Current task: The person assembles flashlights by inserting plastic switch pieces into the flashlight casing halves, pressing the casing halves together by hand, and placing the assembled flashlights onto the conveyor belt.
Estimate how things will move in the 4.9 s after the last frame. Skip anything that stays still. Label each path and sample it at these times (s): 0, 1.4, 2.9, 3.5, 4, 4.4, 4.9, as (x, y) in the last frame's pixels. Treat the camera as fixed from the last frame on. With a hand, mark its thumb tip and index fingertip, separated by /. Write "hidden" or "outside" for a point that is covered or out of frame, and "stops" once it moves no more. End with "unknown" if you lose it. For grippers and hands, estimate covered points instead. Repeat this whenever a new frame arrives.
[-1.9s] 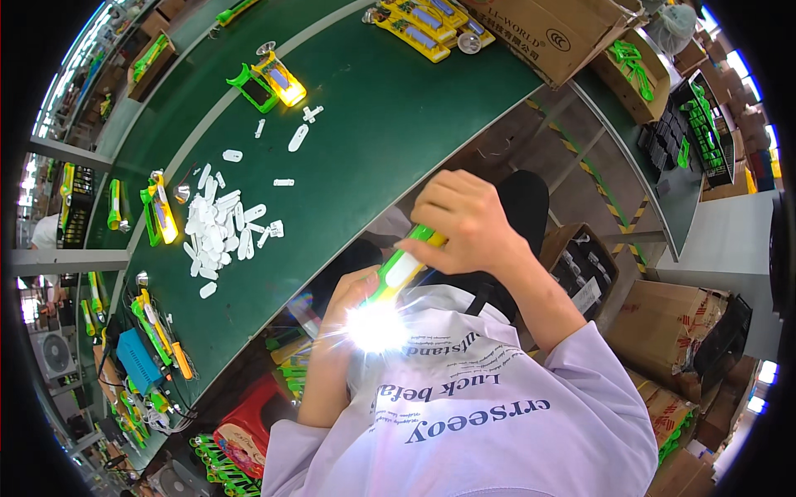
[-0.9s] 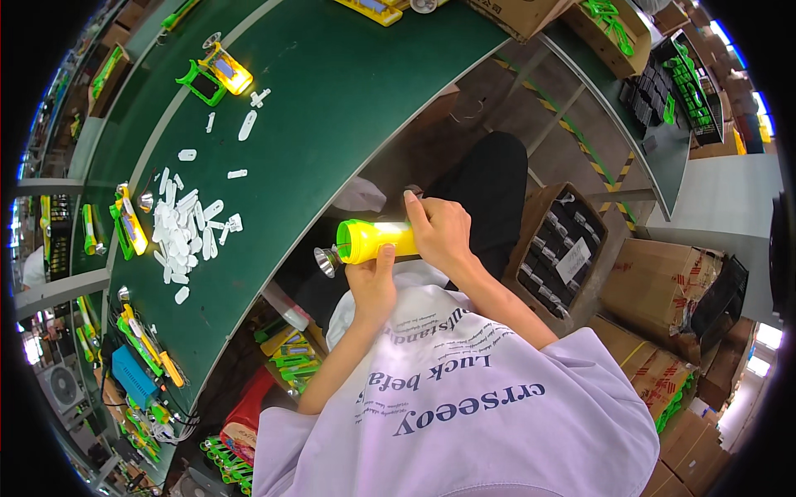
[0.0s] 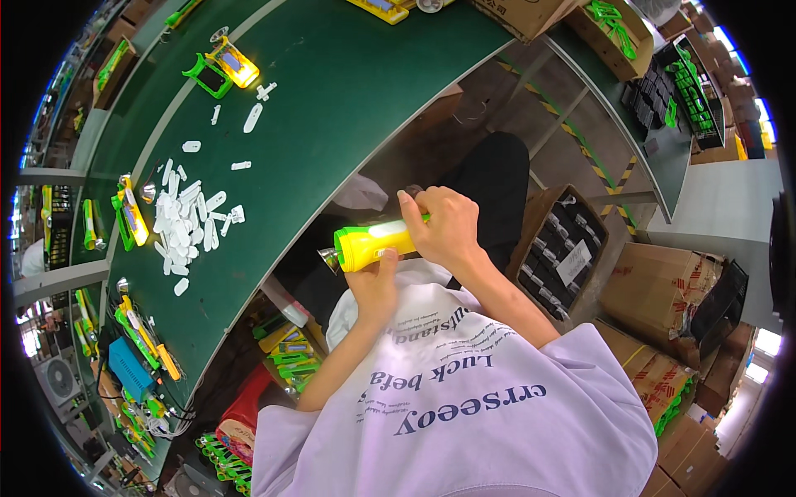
green and yellow flashlight: (379, 241) (347, 227) (70, 112) (121, 92) (116, 140) stops
green and yellow flashlight: (183, 11) (183, 11) (183, 11) (183, 11) (185, 6) (180, 1) (339, 155)
left hand: (386, 247)/(381, 235) (334, 236)/(352, 233) (133, 131)/(148, 139) (133, 104)/(120, 117) (177, 35)/(165, 26) (176, 33)/(167, 25) (308, 160)/(337, 131)
right hand: (403, 199)/(419, 215) (381, 213)/(390, 229) (363, 114)/(366, 109) (372, 150)/(374, 145) (383, 164)/(385, 162) (367, 156)/(376, 154) (371, 114)/(334, 143)

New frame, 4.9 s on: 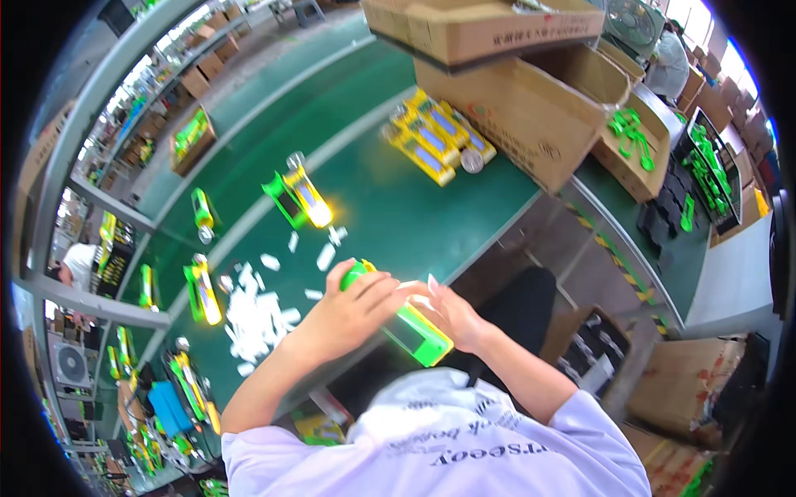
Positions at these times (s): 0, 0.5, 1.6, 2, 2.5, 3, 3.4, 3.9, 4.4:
green and yellow flashlight: (398, 316) (435, 361) (441, 345) (443, 344) (438, 340) (473, 339) (484, 342) (469, 347) (470, 349)
white oval plastic piece: hidden hidden hidden hidden hidden (285, 342) (285, 342) (284, 334) (318, 353)
left hand: (374, 310)/(398, 295) (410, 372)/(427, 352) (437, 372)/(421, 336) (442, 371)/(425, 334) (441, 371)/(428, 335) (464, 381)/(453, 340) (385, 355)/(381, 341) (282, 341)/(278, 333) (315, 352)/(316, 338)
right hand: (424, 281)/(394, 297) (448, 335)/(418, 340) (455, 326)/(440, 316) (453, 330)/(438, 318) (442, 345)/(437, 319) (445, 366)/(459, 337) (458, 363)/(469, 334) (442, 368)/(455, 339) (445, 371)/(456, 339)

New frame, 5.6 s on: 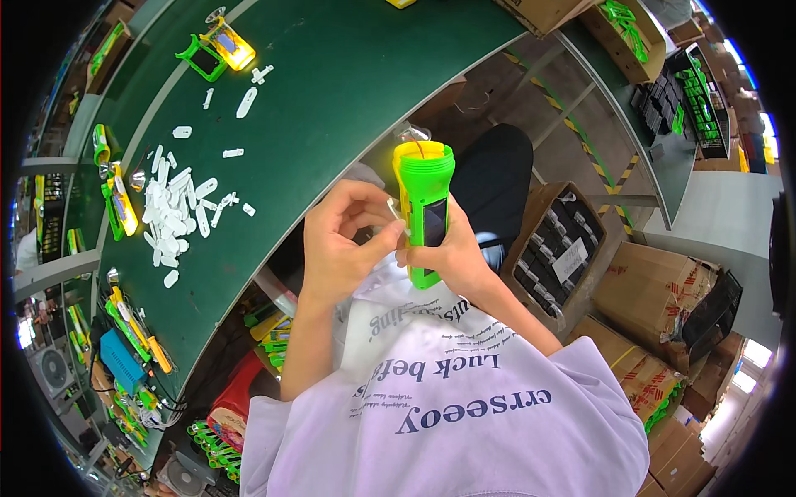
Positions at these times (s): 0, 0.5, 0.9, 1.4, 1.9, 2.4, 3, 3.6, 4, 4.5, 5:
green and yellow flashlight: (425, 212) (434, 209) (427, 214) (408, 214) (418, 216) (450, 217) (463, 216) (456, 228) (456, 233) (434, 233) (423, 239)
white oval plastic piece: (396, 209) (415, 198) (404, 207) (407, 219) (410, 230) (458, 206) (484, 207) (483, 223) (477, 227) (446, 228) (436, 234)
small white plastic switch piece: (249, 210) (249, 210) (249, 210) (249, 210) (249, 210) (249, 210) (252, 210) (397, 229) (448, 228) (418, 218) hidden
left hand: (397, 229)/(386, 199) (416, 219)/(411, 196) (417, 211)/(409, 207) (423, 214)/(404, 205) (413, 202)/(402, 183) (238, 158)/(236, 149) (263, 219)/(246, 212) (375, 223)/(378, 217) (439, 228)/(435, 221) (418, 215)/(407, 215) (407, 216)/(426, 197)
right hand: (402, 258)/(401, 198) (409, 249)/(412, 191) (407, 251)/(410, 200) (395, 250)/(413, 220) (404, 245)/(413, 217) (459, 231)/(426, 217) (465, 233)/(439, 216) (461, 270)/(426, 237) (463, 278)/(426, 253) (420, 281)/(407, 252) (403, 282)/(402, 254)

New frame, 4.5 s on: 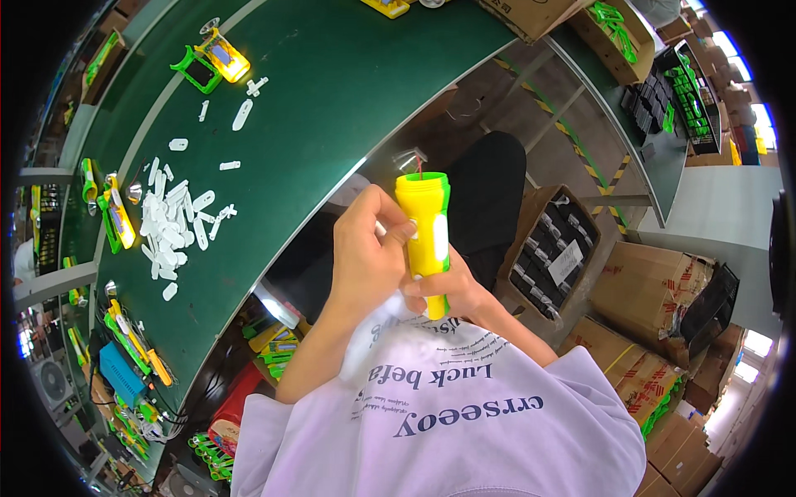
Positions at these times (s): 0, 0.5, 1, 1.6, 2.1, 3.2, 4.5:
green and yellow flashlight: (428, 242) (419, 248) (416, 249) (414, 250) (412, 252) (229, 129) (111, 119)
white oval plastic piece: (440, 237) (425, 244) (421, 242) (416, 246) (414, 247) hidden hidden
left hand: (411, 225)/(401, 226) (401, 226)/(419, 207) (389, 219)/(413, 213) (393, 227)/(412, 213) (390, 230)/(409, 216) (228, 171)/(228, 167) (157, 82)/(155, 109)
right hand: (416, 289)/(403, 262) (399, 291)/(397, 264) (393, 285)/(392, 266) (395, 287)/(391, 259) (395, 290)/(389, 258) (352, 125)/(343, 70) (364, 131)/(359, 118)

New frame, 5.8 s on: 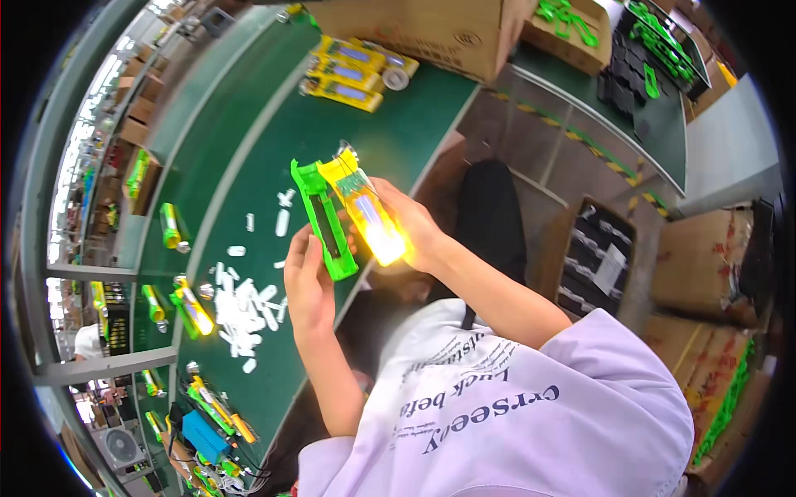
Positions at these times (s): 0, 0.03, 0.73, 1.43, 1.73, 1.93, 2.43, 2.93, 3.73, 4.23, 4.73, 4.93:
green flashlight casing half: (323, 220) (336, 228) (391, 264) (405, 256) (432, 276) (452, 286) (461, 274) (466, 272) (458, 275) (454, 278) (454, 287) (456, 288)
yellow flashlight casing half with lit LED: (364, 211) (378, 216) (421, 252) (424, 257) (448, 273) (460, 278) (449, 274) (454, 271) (447, 273) (439, 279) (435, 287) (437, 289)
white oval plastic piece: hidden hidden hidden hidden hidden hidden hidden (250, 326) (317, 309) (316, 312) (421, 298) (429, 293)
left hand: (315, 232)/(324, 224) (324, 239)/(336, 229) (413, 292)/(395, 261) (430, 289)/(407, 260) (439, 297)/(427, 285) (463, 305)/(440, 290) (281, 287)/(279, 286) (255, 327)/(249, 323) (308, 319)/(317, 309) (319, 321)/(311, 303) (425, 317)/(412, 293) (437, 308)/(421, 289)
right hand: (380, 183)/(355, 187) (389, 189)/(365, 192) (417, 245)/(402, 235) (422, 257)/(407, 249) (446, 280)/(428, 261) (458, 318)/(443, 274) (447, 307)/(448, 270) (448, 302)/(451, 266) (442, 305)/(445, 274) (441, 312)/(440, 277) (443, 324)/(435, 285) (444, 326)/(437, 288)

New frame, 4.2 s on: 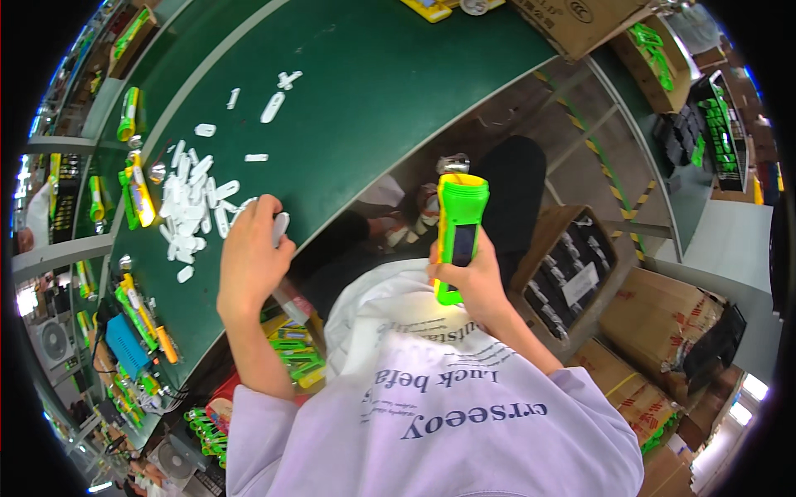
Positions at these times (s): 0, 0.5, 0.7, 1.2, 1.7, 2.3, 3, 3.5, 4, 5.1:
green flashlight casing half: (460, 239) (459, 249) (460, 252) (461, 253) (465, 254) (445, 256) (454, 259) (445, 250) (440, 261) (430, 256)
yellow flashlight casing half with lit LED: (444, 234) (439, 242) (440, 245) (443, 248) (445, 249) (425, 248) (436, 257) (427, 238) (427, 246) (416, 240)
white oval plastic piece: (280, 227) (421, 251) (432, 249) (441, 241) (449, 244) (426, 250) (443, 263) hidden hidden hidden
left hand: (281, 239)/(277, 214) (417, 275)/(412, 241) (435, 268)/(424, 240) (441, 259)/(439, 241) (444, 261)/(440, 244) (452, 255)/(439, 244) (447, 240)/(437, 235) (454, 252)/(437, 228) (457, 253)/(434, 233) (447, 238)/(426, 237)
right hand: (431, 271)/(442, 230) (431, 288)/(435, 239) (432, 290)/(437, 242) (434, 289)/(438, 240) (436, 287)/(442, 241) (422, 289)/(439, 244) (427, 291)/(431, 254) (425, 288)/(441, 261) (422, 286)/(439, 262) (416, 295)/(431, 268)

